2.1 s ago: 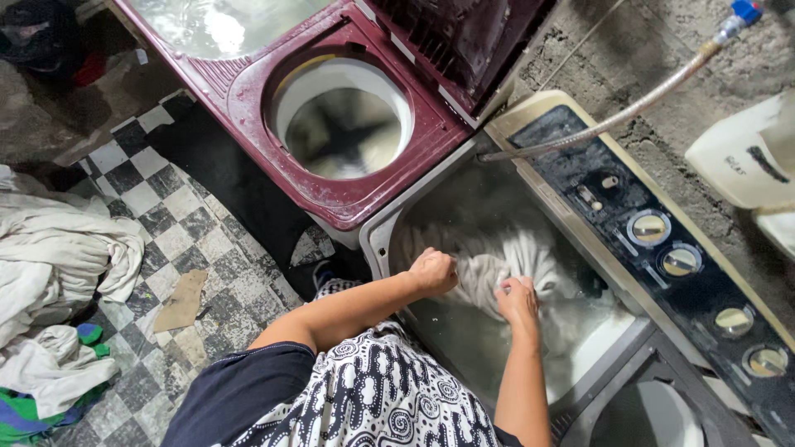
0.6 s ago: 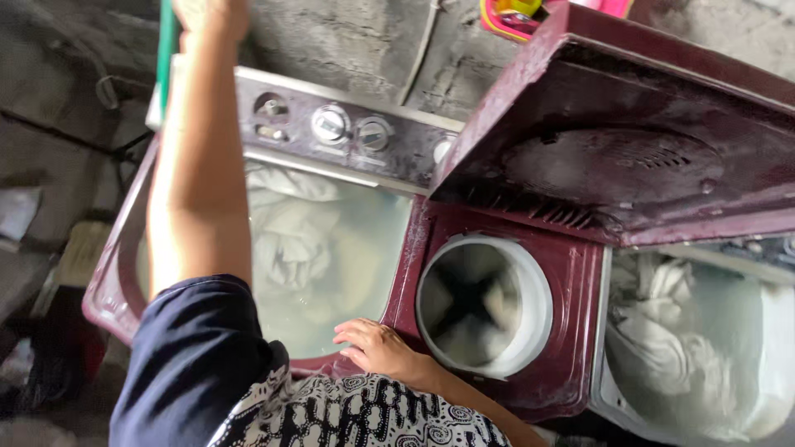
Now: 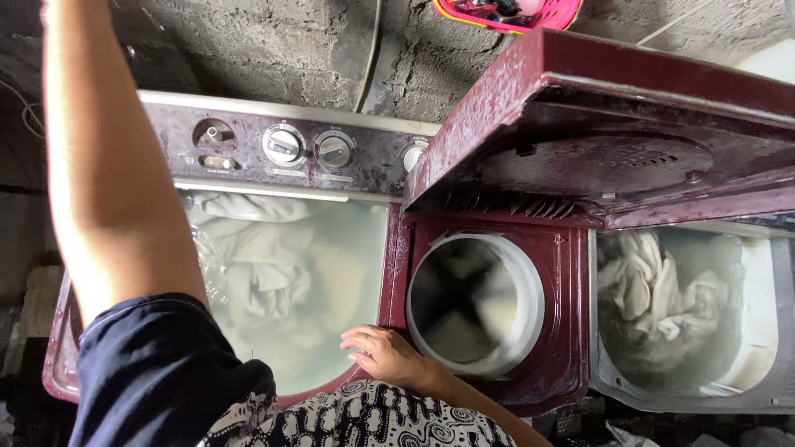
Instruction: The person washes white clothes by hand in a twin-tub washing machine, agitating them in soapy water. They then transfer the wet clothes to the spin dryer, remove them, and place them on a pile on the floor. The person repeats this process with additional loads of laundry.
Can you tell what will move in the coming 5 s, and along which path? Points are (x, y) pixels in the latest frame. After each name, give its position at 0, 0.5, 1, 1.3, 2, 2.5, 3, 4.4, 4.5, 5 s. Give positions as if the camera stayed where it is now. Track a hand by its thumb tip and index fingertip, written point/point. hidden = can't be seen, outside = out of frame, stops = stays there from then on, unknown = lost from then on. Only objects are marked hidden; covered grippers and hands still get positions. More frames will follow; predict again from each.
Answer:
silver timer knob: (283, 145) (287, 142) (273, 125) (273, 125) hidden hidden hidden hidden hidden hidden
right hand: (352, 358)/(346, 347) (359, 361)/(352, 351) (414, 342)/(411, 330) (455, 339)/(453, 338) (475, 342)/(470, 340) (478, 344)/(476, 335) (476, 344)/(478, 339) (474, 342)/(474, 336) stops

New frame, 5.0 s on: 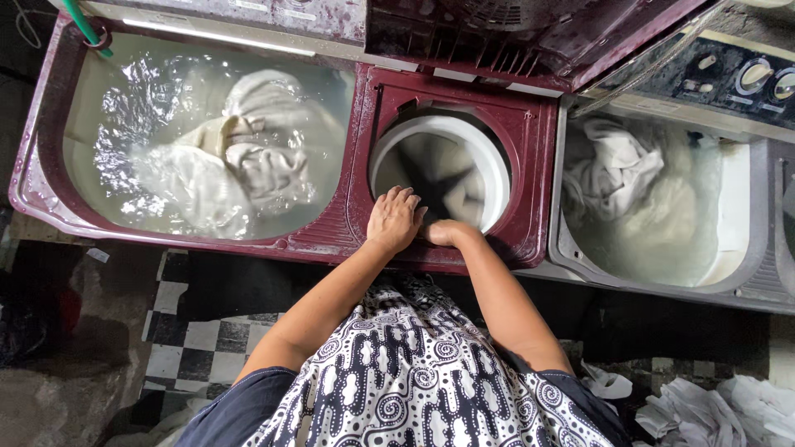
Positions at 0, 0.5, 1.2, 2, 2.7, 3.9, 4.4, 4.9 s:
left hand: (424, 209)/(416, 199) (422, 211)/(415, 200) (424, 211)/(416, 201) (423, 211)/(415, 201) (421, 210)/(414, 201) (434, 214)/(426, 202) (441, 219)/(432, 207) (445, 224)/(436, 214)
right hand: (419, 230)/(424, 235) (411, 232)/(416, 231) (411, 229)/(417, 234) (413, 229)/(418, 231) (412, 231)/(422, 233) (481, 227)/(482, 225) (459, 185)/(473, 175) (456, 155)/(477, 152)

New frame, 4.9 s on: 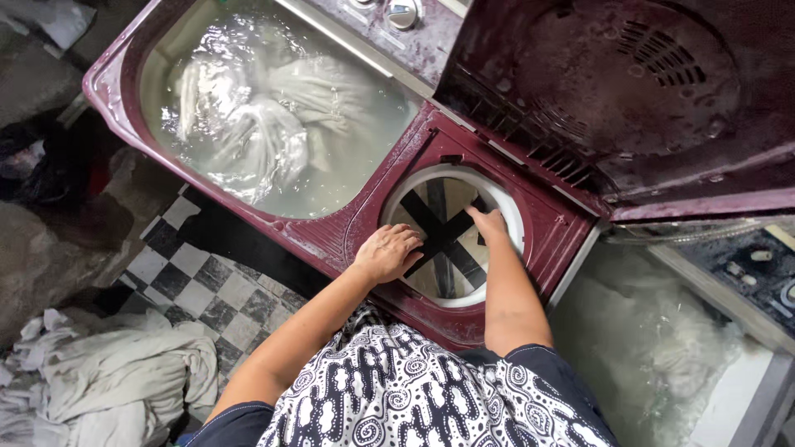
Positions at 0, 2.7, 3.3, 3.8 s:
bundle of white towels: hidden (420, 190) (420, 190) (445, 212)
left hand: (419, 256)/(417, 244) (302, 141)/(307, 134) (309, 161)/(324, 144) (365, 219)/(381, 205)
right hand: (467, 206)/(488, 214) outside (402, 199)/(422, 197) (391, 233)/(408, 223)

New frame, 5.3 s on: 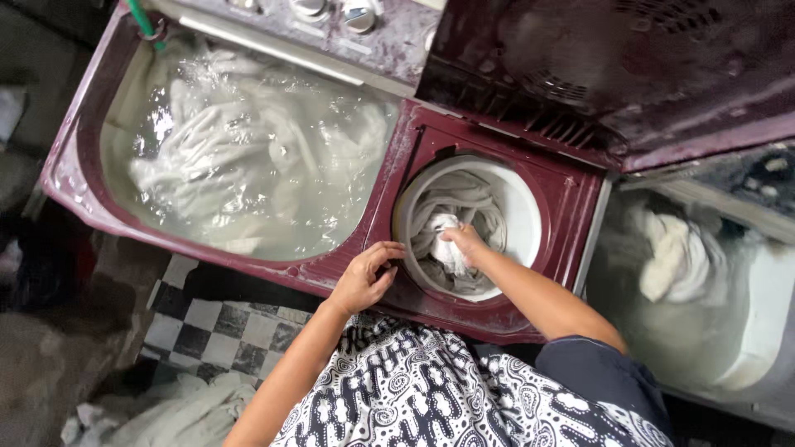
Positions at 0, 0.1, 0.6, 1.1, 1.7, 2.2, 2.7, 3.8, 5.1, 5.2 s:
bundle of white towels: (450, 236) (450, 240) (489, 255) (511, 266) (464, 279) (567, 316) (589, 339) outside outside outside
left hand: (392, 272)/(402, 257) (393, 272)/(403, 257) (464, 286)/(467, 229) (460, 329)/(496, 291) (415, 240)/(402, 239) (428, 245)/(431, 237) (436, 205)/(432, 226) (509, 435)/(514, 429) outside outside
right hand: (439, 233)/(441, 233) (453, 234)/(451, 233) (508, 296)/(506, 272) (491, 300)/(548, 316) (446, 343)/(488, 332) (567, 404)/(628, 409) (511, 364)/(560, 356) outside outside outside

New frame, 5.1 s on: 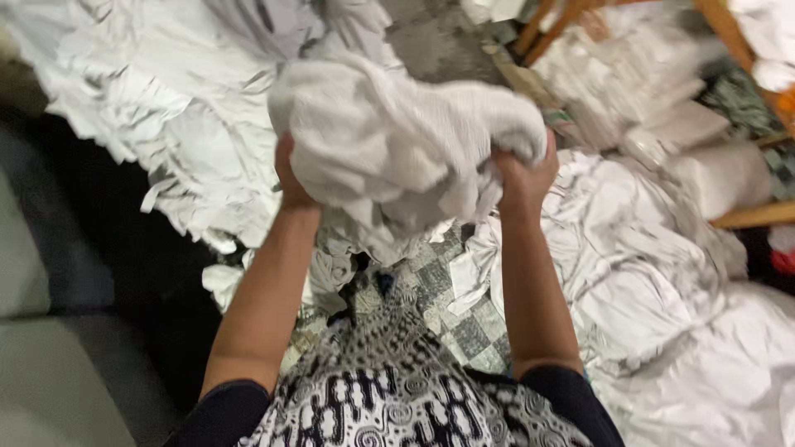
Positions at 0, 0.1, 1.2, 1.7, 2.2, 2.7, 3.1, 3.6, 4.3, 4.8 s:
bundle of white towels: (397, 147) (408, 121) (366, 78) (371, 96) (371, 96) (371, 96) hidden hidden hidden hidden
left hand: (306, 122)/(312, 122) (317, 114)/(304, 122) (401, 200)/(382, 163) (381, 199)/(371, 167) (343, 243)/(338, 215) (73, 414)/(5, 400) outside outside outside outside
right hand: (500, 156)/(515, 125) (489, 131)/(505, 101) (413, 176)/(435, 134) (397, 193)/(415, 149) (353, 194)/(359, 169) (109, 345)/(89, 341) outside outside outside outside

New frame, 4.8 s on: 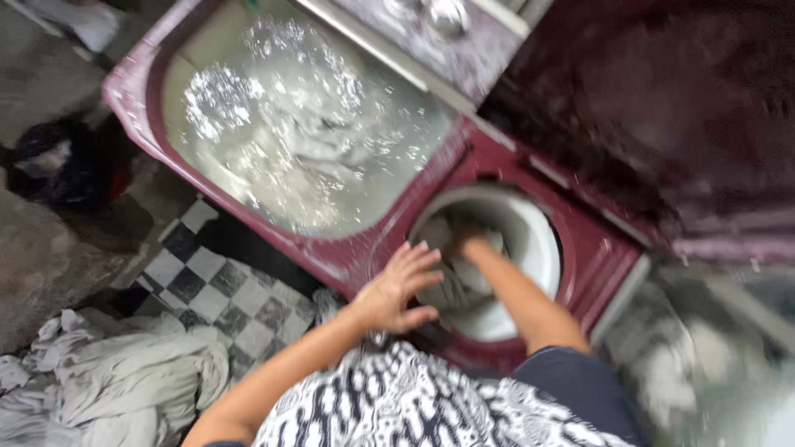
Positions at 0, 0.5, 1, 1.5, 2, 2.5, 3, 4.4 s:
white towel: (462, 267) (494, 282) (416, 326) (408, 287) (404, 265) (398, 265) (405, 303) (501, 442)
white towel: hidden (505, 350) (505, 350) (458, 231) (453, 210) (446, 210) (453, 262) outside
left hand: (433, 316)/(440, 274) (459, 324)/(460, 263) (374, 327)/(382, 286) (393, 334)/(396, 315) (391, 318)/(393, 296) (388, 317)/(392, 300) (393, 337)/(394, 319) (462, 316)/(475, 309)
right hand: (447, 251)/(455, 224) (472, 256)/(475, 231) (470, 223)/(474, 229) (451, 253)/(463, 254) (453, 265)/(464, 264) (454, 269)/(465, 268) (455, 267)/(464, 268) outside

